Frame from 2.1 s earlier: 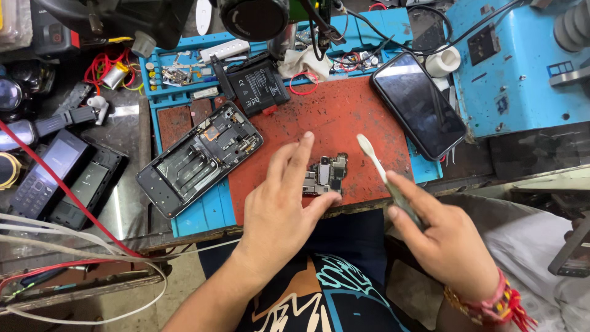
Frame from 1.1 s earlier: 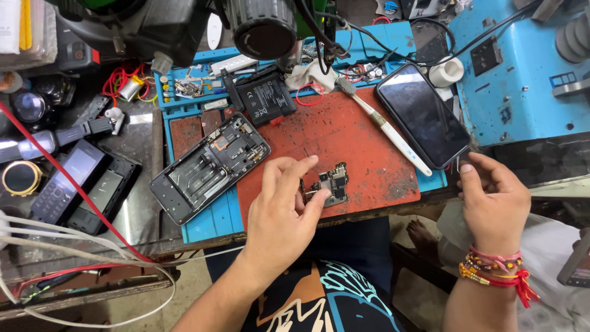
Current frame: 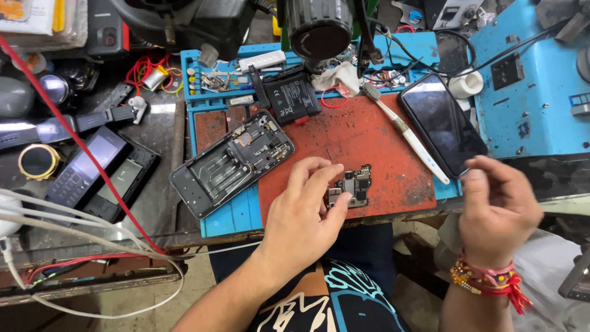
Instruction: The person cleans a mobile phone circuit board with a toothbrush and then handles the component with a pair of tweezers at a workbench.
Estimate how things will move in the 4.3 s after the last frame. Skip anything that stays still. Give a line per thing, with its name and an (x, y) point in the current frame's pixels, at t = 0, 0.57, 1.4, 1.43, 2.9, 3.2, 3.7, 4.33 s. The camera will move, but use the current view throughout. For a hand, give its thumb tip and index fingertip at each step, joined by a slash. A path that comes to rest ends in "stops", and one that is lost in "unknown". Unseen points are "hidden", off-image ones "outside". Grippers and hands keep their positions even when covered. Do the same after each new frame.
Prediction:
white toothbrush: (406, 132) (406, 132) (406, 132) (406, 132) (403, 147) (403, 146) (406, 149) (402, 146)
phone circuit board: (351, 187) (351, 191) (349, 192) (349, 193) (330, 177) (325, 181) stops
left hand: (347, 199)/(339, 169) (343, 195)/(333, 172) (346, 194)/(338, 178) (349, 196)/(341, 176) (357, 211)/(352, 190) (349, 226)/(340, 202) (385, 252)/(383, 217) outside/(418, 285)
right hand: (473, 169)/(476, 164) (472, 177)/(481, 168) (503, 189)/(517, 178) (511, 188)/(523, 177) (406, 162)/(416, 145) (406, 160)/(413, 146) (409, 160)/(416, 149) (403, 161)/(412, 151)

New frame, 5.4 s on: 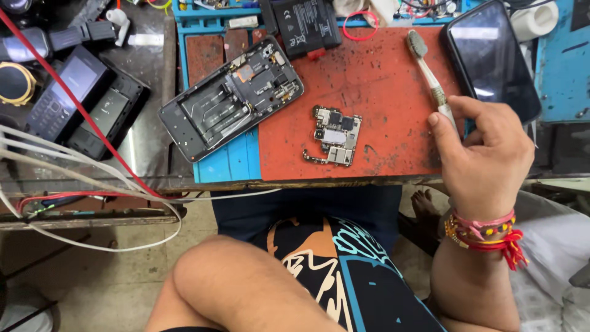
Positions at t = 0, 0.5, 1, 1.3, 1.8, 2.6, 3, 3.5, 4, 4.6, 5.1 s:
white toothbrush: (440, 96) (418, 194) (403, 198) (377, 179) (377, 181) (372, 173) (374, 181) (371, 173) (375, 179) (385, 170) (345, 164)
phone circuit board: (335, 136) (336, 142) (341, 147) (348, 150) (346, 150) (336, 152) (336, 152) (336, 152) (336, 152) (336, 152) (334, 146)
left hand: outside/(449, 310) (336, 181)/(318, 121) (365, 186)/(348, 123) (356, 187)/(342, 119) (353, 187)/(342, 123) (242, 262)/(234, 258) (250, 240)/(250, 239) (252, 239)/(252, 239) (252, 237)/(251, 237) (250, 235)/(249, 234) (247, 236)/(246, 234)
right hand: (436, 116)/(455, 104) (435, 209)/(427, 174) (407, 222)/(416, 189) (380, 209)/(379, 173) (379, 215)/(378, 171) (374, 202)/(372, 164) (376, 215)/(375, 167) (369, 204)/(369, 161) (377, 213)/(377, 167) (386, 203)/(388, 166) (346, 179)/(345, 127)

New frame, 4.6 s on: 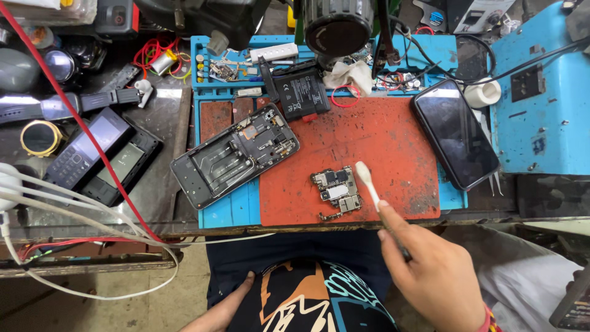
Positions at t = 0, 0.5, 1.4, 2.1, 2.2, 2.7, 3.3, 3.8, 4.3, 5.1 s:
white toothbrush: (380, 207) (347, 203) (389, 226) (386, 219) (384, 216) (384, 218) (385, 219) (390, 222) (385, 217) (382, 220)
phone circuit board: (336, 191) (336, 187) (354, 193) stops
right hand: (383, 238)/(382, 204) (346, 217)/(345, 171) (396, 244)/(390, 210) (390, 235)/(385, 204) (390, 234)/(386, 204) (387, 234)/(382, 204) (390, 237)/(385, 204) (391, 238)/(388, 205) (391, 237)/(385, 202) (388, 254)/(382, 202)

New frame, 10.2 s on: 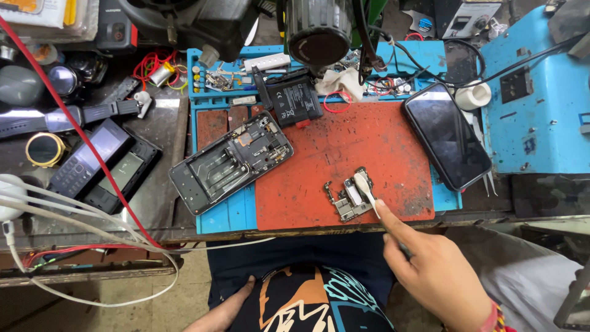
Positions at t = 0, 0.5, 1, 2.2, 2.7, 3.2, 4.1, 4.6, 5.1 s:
white toothbrush: (379, 215) (385, 227) (379, 213) (381, 214) (388, 223) (381, 208) (380, 219) stops
left hand: (250, 277)/(245, 274) (249, 277)/(247, 277) (250, 276)/(241, 276) (249, 276)/(248, 277) (248, 277)/(256, 283) (249, 276)/(249, 277) (249, 275)/(248, 274) (248, 274)/(250, 273) (248, 275)/(253, 278)
right hand: (383, 246)/(379, 198) (391, 260)/(382, 212) (385, 248)/(381, 200) (385, 247)/(381, 200) (393, 253)/(385, 203) (388, 239)/(382, 197) (385, 254)/(378, 203) stops

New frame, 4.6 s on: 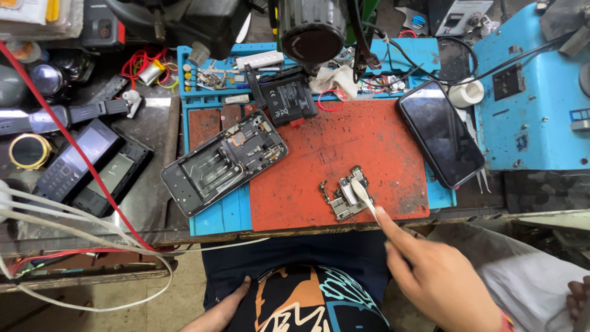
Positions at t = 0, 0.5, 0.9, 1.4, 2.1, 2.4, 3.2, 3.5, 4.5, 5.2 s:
white toothbrush: (378, 219) (376, 218) (372, 212) (376, 219) (372, 214) (376, 218) (382, 220) (367, 235) (390, 229) (387, 222)
left hand: (246, 276)/(248, 275) (247, 277)/(252, 280) (247, 279)/(256, 284) (244, 279)/(244, 279) (244, 280)/(245, 284) (246, 279)/(245, 280) (242, 302)/(216, 314) (290, 287)/(289, 252) (343, 232)/(333, 192) (345, 232)/(337, 208)
right hand: (386, 256)/(379, 206) (383, 253)/(376, 204) (384, 247)/(373, 200) (383, 254)/(375, 202) (381, 249)/(374, 202) (386, 253)/(377, 203) (393, 253)/(384, 209) (383, 275)/(367, 229) (401, 264)/(395, 221) (398, 257)/(381, 215)

